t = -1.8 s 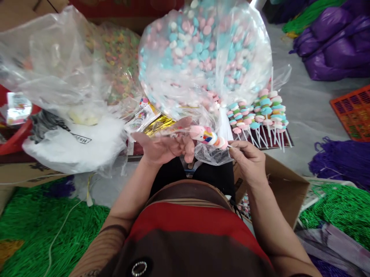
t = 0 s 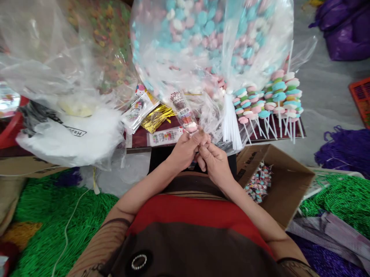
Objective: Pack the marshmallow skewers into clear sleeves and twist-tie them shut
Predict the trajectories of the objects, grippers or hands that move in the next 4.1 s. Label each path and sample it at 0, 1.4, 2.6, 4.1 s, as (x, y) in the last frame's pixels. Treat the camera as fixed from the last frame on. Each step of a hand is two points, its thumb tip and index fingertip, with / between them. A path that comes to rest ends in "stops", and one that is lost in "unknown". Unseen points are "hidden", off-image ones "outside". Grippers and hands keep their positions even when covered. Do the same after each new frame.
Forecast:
pastel marshmallow skewer: (193, 129) (186, 122) (155, 118) (172, 118)
clear printed sleeve: (184, 113) (182, 114) (154, 113) (173, 109)
right hand: (202, 145)/(198, 155) (202, 148)/(199, 153) (173, 120)/(172, 122) (170, 126)/(176, 131)

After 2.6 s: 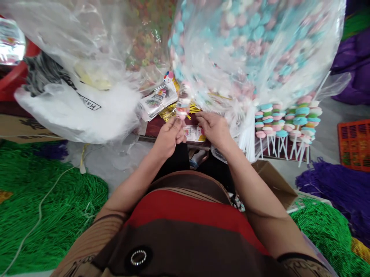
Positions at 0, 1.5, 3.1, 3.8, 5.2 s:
pastel marshmallow skewer: (182, 110) (200, 114) (213, 117) (216, 123) (268, 207)
clear printed sleeve: (183, 104) (205, 105) (217, 110) (217, 121) (267, 208)
gold twist tie: hidden (192, 121) hidden (213, 124) (275, 199)
left hand: (187, 116)/(184, 127) (197, 118)/(195, 130) unknown
right hand: (196, 116)/(193, 118) (198, 122)/(200, 128) (210, 127)/(212, 132) (214, 127)/(211, 131) (276, 186)/(281, 194)

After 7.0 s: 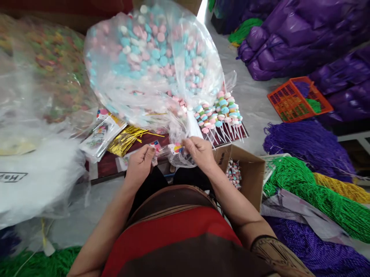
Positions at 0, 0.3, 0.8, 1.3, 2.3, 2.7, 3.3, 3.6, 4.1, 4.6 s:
clear printed sleeve: (165, 152) (164, 150) (148, 153) (150, 152) (160, 160) (159, 156) (162, 155) (162, 157) (162, 163) (163, 160)
pastel marshmallow skewer: hidden hidden (210, 118) (186, 143) (191, 153) (189, 151) (189, 152) (189, 151) (185, 157) (180, 157)
left hand: (155, 147)/(155, 159) (154, 148)/(154, 156) (136, 145)/(140, 151) (134, 149)/(140, 153) (144, 155)/(147, 161) (144, 154)/(147, 159) (146, 156)/(148, 157) (150, 159)/(150, 158) (150, 164)/(151, 165) (154, 161)/(153, 161)
right hand: (184, 136)/(187, 149) (207, 129)/(209, 130) (211, 131)/(210, 132) (200, 152)/(197, 152) (203, 152)/(201, 152) (204, 152)/(202, 152) (205, 152)/(203, 153) (203, 152)/(204, 152) (200, 155)/(199, 156) (196, 156)/(196, 157)

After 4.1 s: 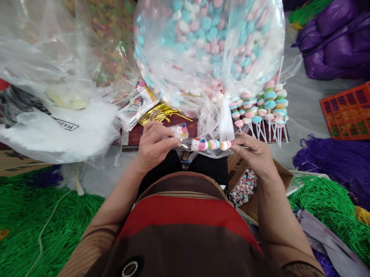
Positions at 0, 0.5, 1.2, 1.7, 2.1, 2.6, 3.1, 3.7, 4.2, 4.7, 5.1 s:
clear printed sleeve: (190, 144) (190, 142) (179, 124) (168, 106) (164, 108) (168, 103) (167, 85) (162, 109) (164, 101) (173, 109) (171, 113)
pastel marshmallow skewer: (212, 145) (207, 143) (201, 132) (189, 126) (186, 130) (186, 130) (184, 122) (187, 127) (183, 126) (184, 124) (180, 125)
left hand: (179, 141)/(180, 143) (183, 140)/(182, 140) (136, 112)/(183, 106) (189, 117)/(190, 118) (172, 99)/(180, 105) (188, 109)/(191, 124) (201, 127)/(198, 131) (171, 96)/(176, 110) (178, 99)/(183, 112) (183, 121)/(188, 114) (182, 107)/(183, 121)
right hand: (230, 145)/(228, 147) (226, 145)/(224, 147) (214, 142)/(211, 147) (201, 144)/(195, 142) (199, 145)/(193, 142) (198, 145)/(192, 154) (197, 144)/(194, 148) (205, 145)/(202, 146) (199, 145)/(194, 156) (199, 145)/(191, 150) (197, 146)/(192, 148)

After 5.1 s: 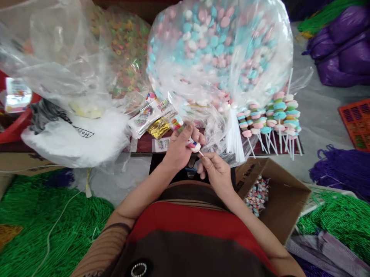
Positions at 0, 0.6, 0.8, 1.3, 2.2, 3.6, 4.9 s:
clear printed sleeve: (179, 125) (186, 124) (177, 129) (181, 126) (218, 116) (216, 124) (211, 129)
pastel marshmallow skewer: (187, 135) (191, 131) (183, 134) (189, 138) (215, 120) (211, 130) (208, 135)
left hand: (190, 120)/(191, 132) (181, 123)/(183, 114) (182, 110)/(181, 120) (199, 125)/(197, 136) (216, 142)/(208, 146) (211, 139)/(204, 145) (208, 145)/(205, 143)
right hand: (204, 156)/(199, 158) (205, 154)/(200, 156) (203, 155)/(200, 154) (202, 153)/(197, 147) (212, 140)/(206, 134) (210, 140)/(204, 139) (212, 144)/(207, 143)

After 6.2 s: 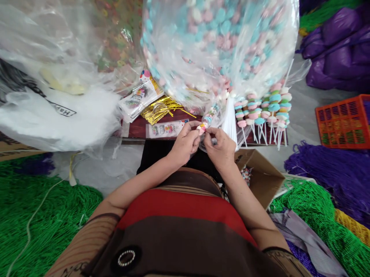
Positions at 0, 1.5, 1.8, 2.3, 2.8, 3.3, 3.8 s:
clear printed sleeve: (210, 118) (214, 113) (214, 113) (211, 115) (208, 113) stops
pastel marshmallow skewer: (208, 122) (211, 116) (212, 116) (210, 117) (207, 116) stops
left hand: (201, 131)/(201, 125) (207, 125)/(202, 127) (206, 126)/(202, 128) (206, 129)/(199, 126) (204, 129)/(201, 128) (206, 127)/(204, 127) (202, 130)/(202, 126)
right hand: (208, 133)/(204, 131) (213, 129)/(215, 122) (210, 130)/(206, 128) (209, 133)/(205, 134) (208, 131)/(204, 128) (207, 132)/(203, 127) (207, 131)/(201, 130)

